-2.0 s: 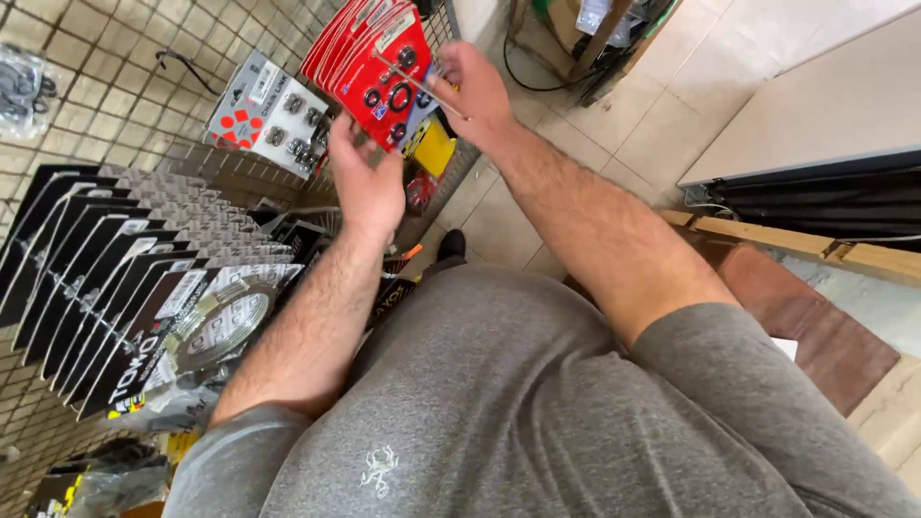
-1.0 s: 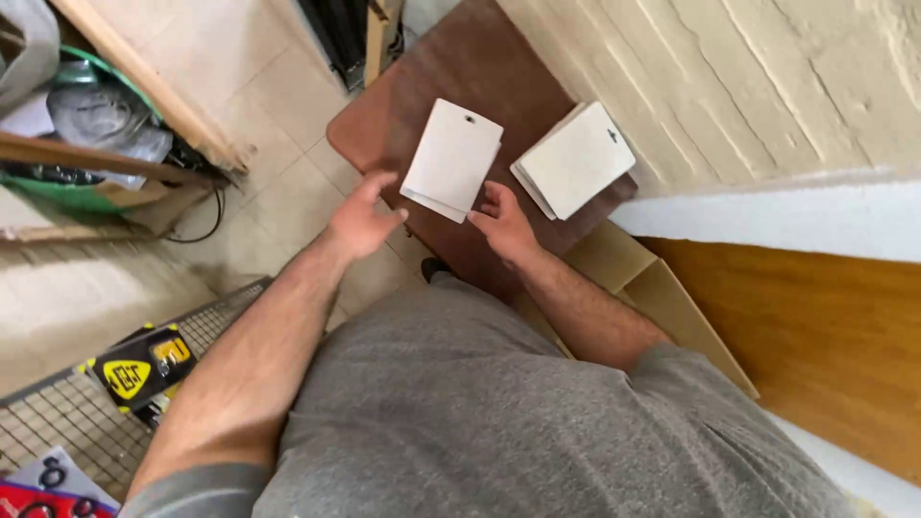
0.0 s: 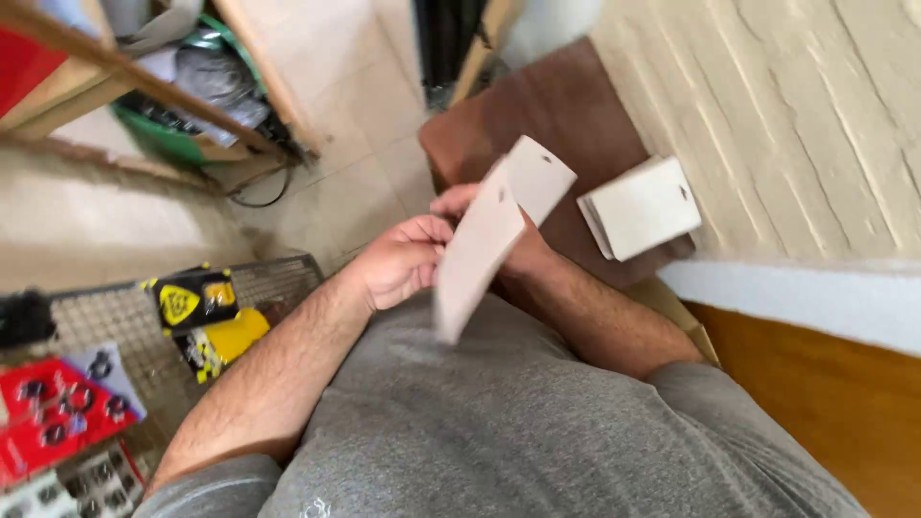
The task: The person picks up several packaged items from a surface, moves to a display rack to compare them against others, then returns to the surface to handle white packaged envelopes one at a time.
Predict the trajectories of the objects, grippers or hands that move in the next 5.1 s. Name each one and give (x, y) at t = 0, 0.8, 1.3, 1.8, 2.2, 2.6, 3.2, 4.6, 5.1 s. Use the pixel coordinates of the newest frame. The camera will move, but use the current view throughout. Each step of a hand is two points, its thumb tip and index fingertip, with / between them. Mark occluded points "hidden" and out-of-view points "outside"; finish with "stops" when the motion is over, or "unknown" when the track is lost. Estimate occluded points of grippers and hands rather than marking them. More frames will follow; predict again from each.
red oil seal pack with white back: (478, 252) (191, 348) (191, 360) (100, 388) (85, 393) stops
red oil seal pack with white back: (537, 178) (537, 178) (537, 178) (537, 178) (537, 178) (537, 178) (523, 196) (137, 389) (142, 396)
left hand: (450, 252)/(455, 236) (159, 420)/(164, 409) (139, 441)/(141, 428) (101, 456)/(36, 485) (214, 351)/(205, 331) (387, 231)/(384, 215) (511, 219)/(491, 190) (125, 438)/(125, 423) (122, 446)/(119, 430)
right hand: (477, 210)/(469, 180) (148, 347)/(133, 337) (134, 361)/(117, 356) (43, 380)/(50, 370) (304, 295)/(302, 286) (516, 235)/(531, 217) (536, 220)/(550, 206) (111, 371)/(93, 373) (120, 380)/(98, 381)

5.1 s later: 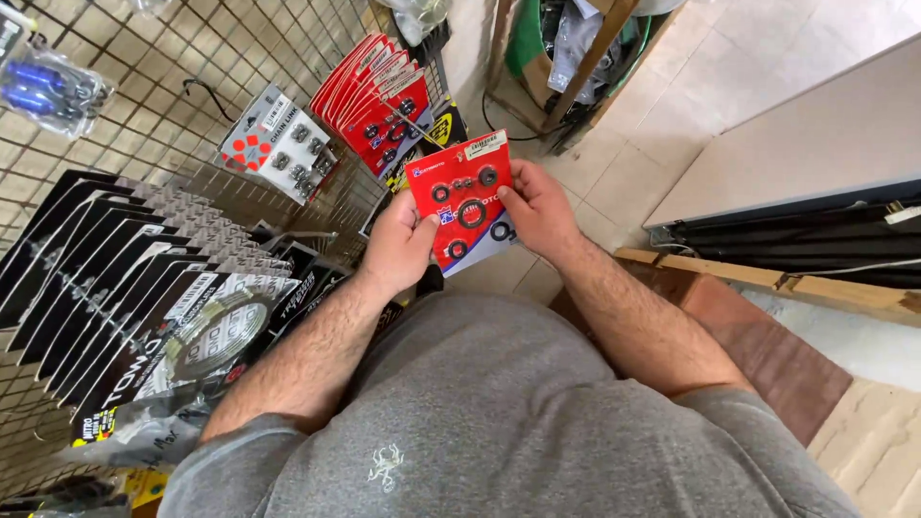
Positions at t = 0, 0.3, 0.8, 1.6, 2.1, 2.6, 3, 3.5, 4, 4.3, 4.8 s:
red oil seal pack with white back: (466, 201) (466, 210) (402, 135) hidden hidden hidden (393, 116) (393, 116) (393, 116) hidden hidden
red oil seal pack with white back: (763, 507) (763, 507) (763, 507) (763, 507) outside (797, 507) (783, 394) (589, 232) (465, 183) (419, 141) (398, 116)
left hand: (433, 215)/(442, 203) (435, 224)/(438, 207) (424, 204)/(353, 149) (692, 385)/(693, 370) (747, 507)/(771, 489) outside/(794, 503) (772, 388)/(787, 393) (570, 243)/(578, 239) (443, 203)/(450, 194) (417, 194)/(377, 162) (502, 228)/(499, 216)
right hand: (500, 192)/(489, 174) (498, 199)/(489, 174) (431, 116)/(438, 106) (691, 484)/(705, 480) outside outside (774, 447)/(789, 449) (625, 263)/(653, 229) (502, 195)/(499, 146) (455, 150)/(451, 104) (532, 236)/(541, 206)

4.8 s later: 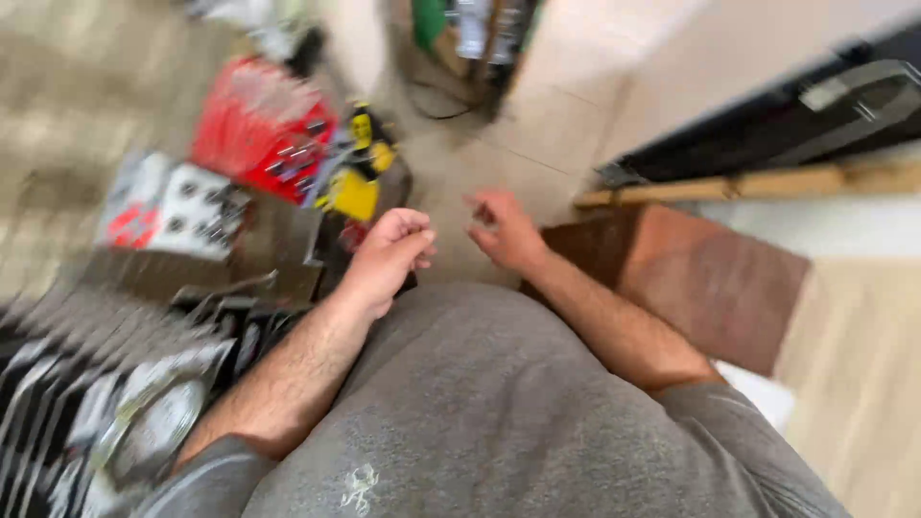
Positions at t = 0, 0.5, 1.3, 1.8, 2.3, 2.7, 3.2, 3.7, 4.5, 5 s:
red oil seal pack with white back: (758, 391) (758, 391) (750, 414) (765, 431) (760, 368) (683, 317) (501, 226) (384, 196) (315, 152) (294, 143)
left hand: (430, 234)/(426, 221) (664, 304)/(660, 290) (735, 422)/(748, 391) (734, 445)/(749, 428) (734, 411)/(755, 351) (684, 318)/(700, 307) (477, 255)/(484, 236) (361, 226)/(362, 209) (330, 235)/(304, 236) (479, 229)/(476, 210)
right hand: (468, 228)/(468, 196) (702, 412)/(723, 415) (721, 444)/(737, 448) (733, 455)/(775, 477) (726, 399)/(768, 400) (706, 377)/(738, 364) (538, 257)/(558, 202) (417, 205)/(401, 144) (336, 143)/(326, 95) (547, 291)/(552, 273)

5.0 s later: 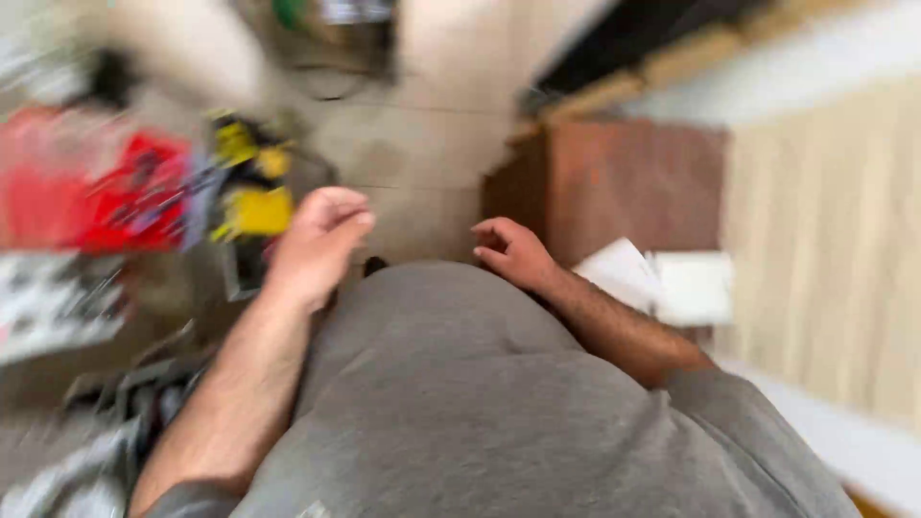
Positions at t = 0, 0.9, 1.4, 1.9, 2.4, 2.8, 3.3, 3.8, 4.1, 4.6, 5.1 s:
red oil seal pack with white back: (619, 276) (631, 283) (600, 237) (399, 207) (246, 220) (202, 218) (154, 197) stops
red oil seal pack with white back: (694, 288) (694, 288) (694, 288) (694, 288) (694, 288) (694, 288) (694, 288) (694, 288) (694, 288) (711, 299) (706, 281)
left hand: (368, 217)/(360, 198) (618, 302)/(610, 267) (555, 235)/(569, 220) (358, 224)/(366, 214) (203, 261)/(210, 250) (171, 270)/(114, 264) (261, 258)/(243, 247) (460, 203)/(465, 184) (626, 283)/(630, 265) (669, 298)/(685, 270) (704, 324)/(709, 275)
right hand: (474, 251)/(474, 231) (616, 310)/(632, 287) (607, 269)/(618, 249) (449, 194)/(451, 162) (274, 189)/(228, 158) (224, 188)/(173, 156) (286, 193)/(260, 161) (589, 288)/(597, 276) (671, 339)/(701, 343) (696, 330)/(704, 332) (682, 319)/(695, 318)

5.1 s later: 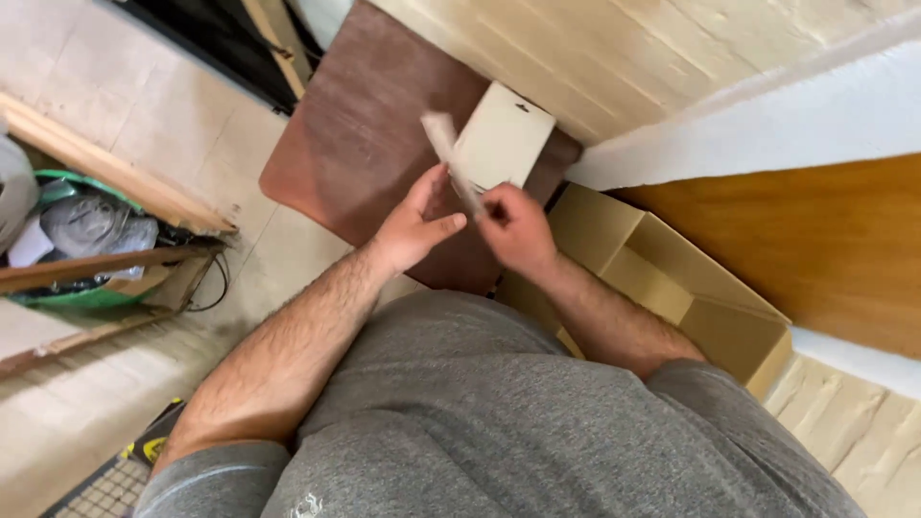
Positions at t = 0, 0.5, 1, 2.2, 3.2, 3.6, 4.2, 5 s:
red oil seal pack with white back: (453, 165) (297, 279) (172, 495) outside stops
red oil seal pack with white back: (504, 138) (504, 138) (504, 138) (504, 138) (504, 138) (491, 141) (491, 141) (338, 257)
left hand: (471, 217)/(445, 162) (262, 314)/(252, 294) outside outside (450, 236)/(447, 204) (455, 228)/(451, 189) (459, 211)/(448, 165) (293, 277)/(257, 250)
right hand: (474, 214)/(480, 202) (328, 299)/(317, 277) (161, 493)/(97, 499) (196, 456)/(168, 456) (500, 174)/(538, 157) (520, 165)/(530, 165) (506, 184)/(526, 172) (376, 260)/(367, 245)

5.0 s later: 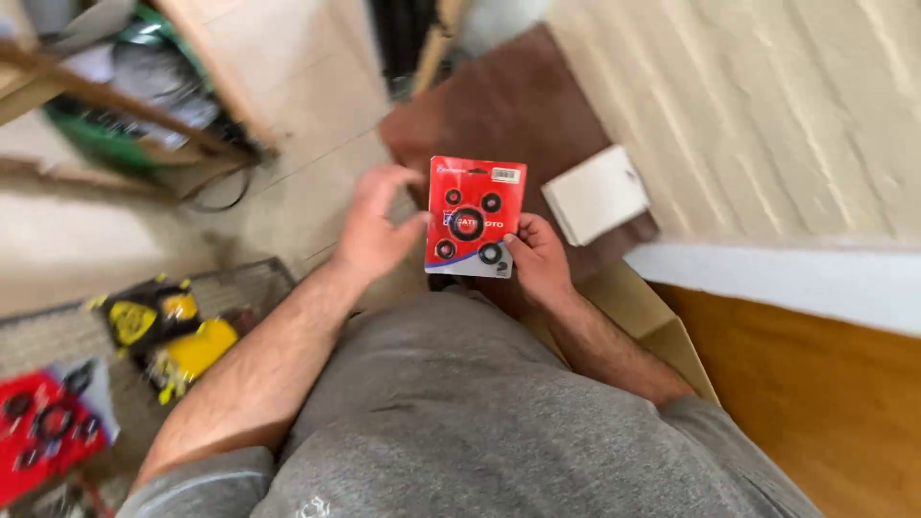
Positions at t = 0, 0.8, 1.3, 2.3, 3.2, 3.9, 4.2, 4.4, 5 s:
red oil seal pack with white back: (473, 217) (118, 392) (82, 414) (37, 426) stops
red oil seal pack with white back: (596, 194) (596, 194) (596, 194) (596, 194) (633, 188) (587, 163) (438, 157) (324, 219) (20, 455)
left hand: (429, 214)/(419, 176) (100, 454)/(97, 452) (91, 473)/(50, 485) (299, 293)/(293, 272) (564, 229)/(568, 192) (571, 259)/(562, 186) (422, 203)/(428, 179) (327, 263)/(331, 237) (94, 461)/(105, 446)
right hand: (500, 236)/(501, 220) (117, 356)/(111, 353) (71, 384)/(64, 378) (423, 259)/(420, 247) (598, 239)/(619, 230) (555, 235)/(566, 225) (454, 248)/(459, 219) (392, 230)/(393, 205) (123, 396)/(48, 373)

